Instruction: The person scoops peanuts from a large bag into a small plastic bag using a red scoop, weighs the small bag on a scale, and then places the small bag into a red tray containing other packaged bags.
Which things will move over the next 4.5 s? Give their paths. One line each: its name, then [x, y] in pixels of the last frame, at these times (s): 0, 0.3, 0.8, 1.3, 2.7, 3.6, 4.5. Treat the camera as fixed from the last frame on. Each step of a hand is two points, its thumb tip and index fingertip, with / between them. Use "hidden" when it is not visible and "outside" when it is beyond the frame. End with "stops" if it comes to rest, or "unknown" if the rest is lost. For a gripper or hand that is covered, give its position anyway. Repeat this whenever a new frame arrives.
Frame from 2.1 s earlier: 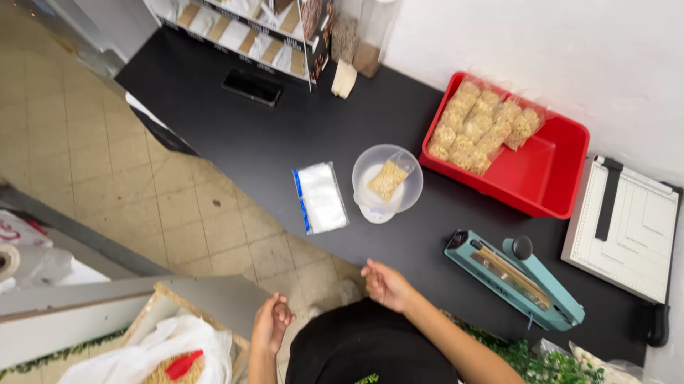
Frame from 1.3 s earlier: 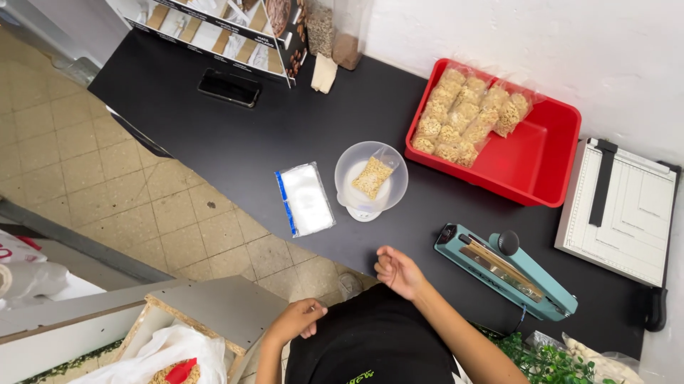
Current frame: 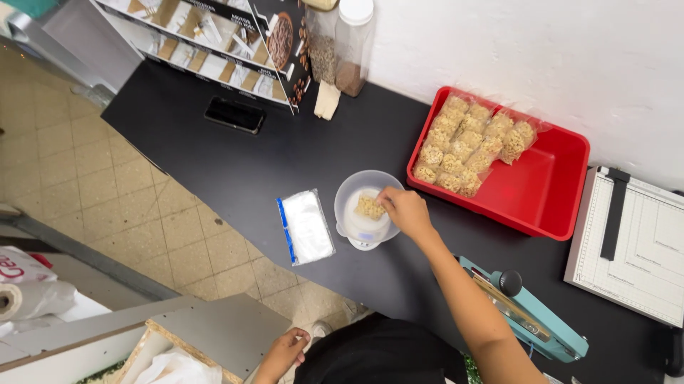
small filled peanut packet: [371, 207] [426, 202] [540, 169] [519, 161] [487, 181] [487, 181] hidden
pack of plastic bags with blue strip: [306, 227] [306, 227] [306, 227] [306, 227] [303, 223] [297, 232] [273, 267]
left hand: [307, 337]/[310, 341] [224, 306]/[245, 284] [300, 296]/[306, 292] [306, 305]/[313, 305] outside outside/[250, 378] [235, 375]/[210, 359]
right hand: [384, 201]/[380, 203] [445, 188]/[447, 189] [559, 163]/[556, 165] [531, 152]/[531, 154] [289, 241]/[292, 223] [286, 246]/[288, 221] [241, 291]/[229, 282]

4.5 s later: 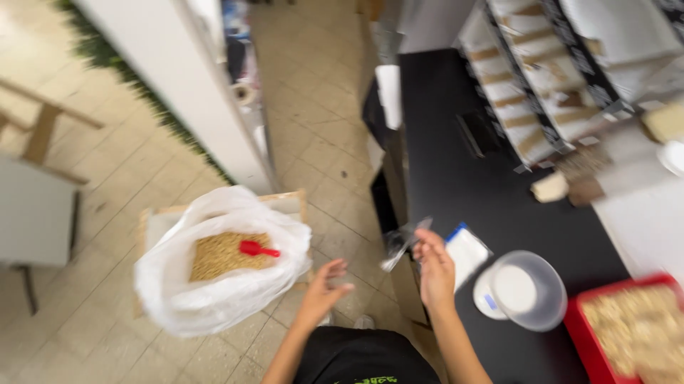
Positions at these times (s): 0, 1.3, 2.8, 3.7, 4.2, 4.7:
small clear plastic bag: [404, 244] [270, 316] [214, 278] [229, 271] [226, 279] [219, 279]
left hand: [352, 287]/[342, 260] [255, 316]/[263, 333] [226, 276]/[218, 303] [238, 276]/[230, 293] [226, 290]/[216, 285] [211, 296]/[209, 287]
right hand: [423, 246]/[420, 233] [301, 260]/[289, 258] [214, 264]/[211, 252] [237, 264]/[236, 264] [245, 281]/[242, 273] [244, 275]/[232, 280]

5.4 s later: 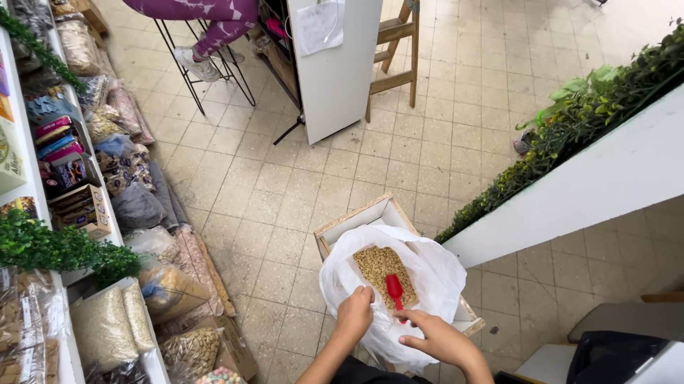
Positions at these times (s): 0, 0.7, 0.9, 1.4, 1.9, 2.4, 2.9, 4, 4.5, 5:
small clear plastic bag: [377, 306] [373, 302] [372, 304] [370, 302] [379, 305] [383, 307] [383, 317] [383, 313] [381, 307] [393, 322]
left hand: [363, 306]/[371, 301] [361, 298]/[363, 296] [363, 304]/[362, 302] [362, 299]/[360, 296] [379, 306]/[381, 301] [379, 304]/[388, 297] [378, 310]/[381, 303] [380, 310]/[381, 308] [374, 312]/[376, 298] [391, 329]/[394, 323]
right hand: [400, 342]/[393, 316] [394, 349]/[395, 314] [388, 369]/[381, 346] [415, 278]/[414, 276] [378, 323]/[375, 312] [387, 331]/[383, 313] [384, 335]/[381, 333] [381, 327]/[383, 326] [388, 327]/[384, 322] [390, 326]/[389, 331]

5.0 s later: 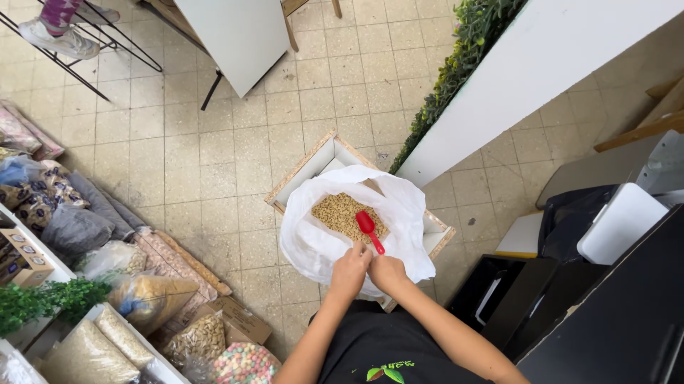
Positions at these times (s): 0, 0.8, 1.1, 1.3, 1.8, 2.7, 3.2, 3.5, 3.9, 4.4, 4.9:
small clear plastic bag: [368, 256] [359, 246] [346, 241] [343, 241] [332, 249] [324, 237] [343, 223] [360, 233] [361, 235] [363, 240] [355, 235]
red plastic scoop: [367, 226] [367, 226] [366, 219] [364, 223] [361, 223] [356, 224] [371, 230] [373, 236] [370, 235] [367, 235] [383, 237]
left hand: [366, 264]/[367, 259] [349, 250]/[349, 238] [334, 247]/[336, 230] [332, 250]/[337, 234] [320, 255]/[325, 249] [314, 244]/[319, 233] [333, 223]/[335, 215] [352, 228]/[355, 221] [354, 232]/[359, 222] [355, 238]/[363, 226] [345, 237]/[352, 229]
right hand: [366, 260]/[367, 264] [371, 243]/[366, 243] [364, 233]/[369, 208] [365, 236]/[368, 232] [361, 219]/[361, 209] [373, 233]/[366, 232] [391, 242]/[384, 240] [388, 243]/[384, 244] [380, 250]/[377, 238] [376, 239]/[376, 236] [391, 240]/[391, 238]

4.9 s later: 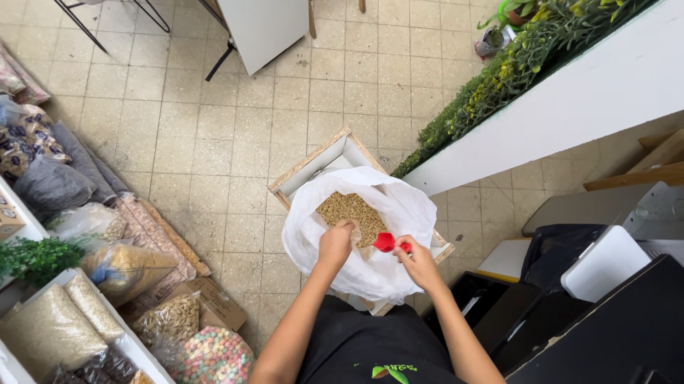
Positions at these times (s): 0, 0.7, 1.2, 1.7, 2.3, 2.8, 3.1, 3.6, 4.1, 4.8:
small clear plastic bag: [357, 236] [339, 222] [335, 219] [338, 214] [361, 238] [359, 235] [350, 233] [330, 226] stops
red plastic scoop: [387, 243] [370, 239] [357, 227] [365, 229] [370, 238] [377, 233] [370, 234] [351, 227] [336, 222] [352, 220]
left hand: [346, 236]/[354, 229] [339, 227]/[338, 230] [327, 225]/[334, 219] [328, 223]/[333, 211] [350, 230]/[361, 221] [347, 231]/[359, 221] [336, 239]/[349, 228] [319, 248]/[330, 234] [322, 252]/[335, 236] [323, 243]/[335, 230]
right hand: [396, 247]/[395, 245] [376, 245]/[380, 247] [360, 229]/[363, 222] [378, 243]/[377, 231] [375, 248]/[374, 234] [384, 239]/[381, 234] [378, 234]/[377, 233] [362, 208]/[360, 205] [336, 230]/[332, 219] [362, 229]/[359, 221]

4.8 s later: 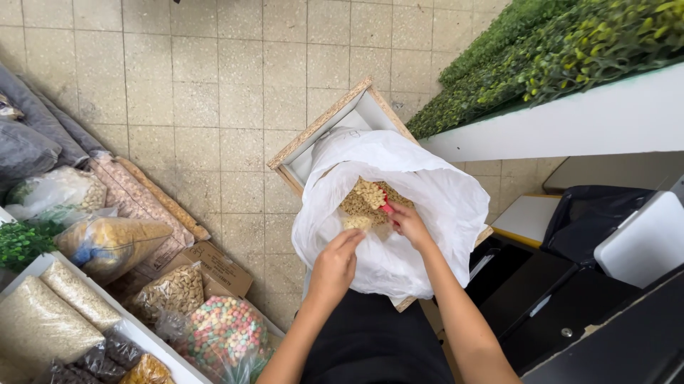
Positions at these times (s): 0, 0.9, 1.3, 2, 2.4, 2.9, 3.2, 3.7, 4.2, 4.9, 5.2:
small clear plastic bag: [359, 224] [388, 233] [394, 231] [389, 227] [389, 231] [410, 258] [412, 253] [394, 253] [389, 253] stops
red plastic scoop: [375, 198] [405, 241] [411, 246] [430, 242] [406, 218] hidden hidden hidden [392, 225] stops
left hand: [352, 250]/[367, 234] [379, 222]/[392, 216] [382, 225]/[393, 215] [374, 225]/[391, 212] [373, 232]/[393, 220] [404, 261]/[425, 252] [408, 247]/[417, 221] [392, 248]/[393, 225] [377, 244]/[380, 244] [375, 242]/[379, 237] [384, 251]/[386, 241]
right hand: [388, 211]/[384, 199] [427, 257]/[416, 245] [425, 269]/[419, 253] [459, 249]/[452, 254] [415, 245]/[412, 235] [387, 267]/[390, 229] [387, 260]/[389, 225] [389, 232]/[382, 229] [383, 240]/[375, 232] [388, 233]/[375, 230] [391, 236]/[375, 233]

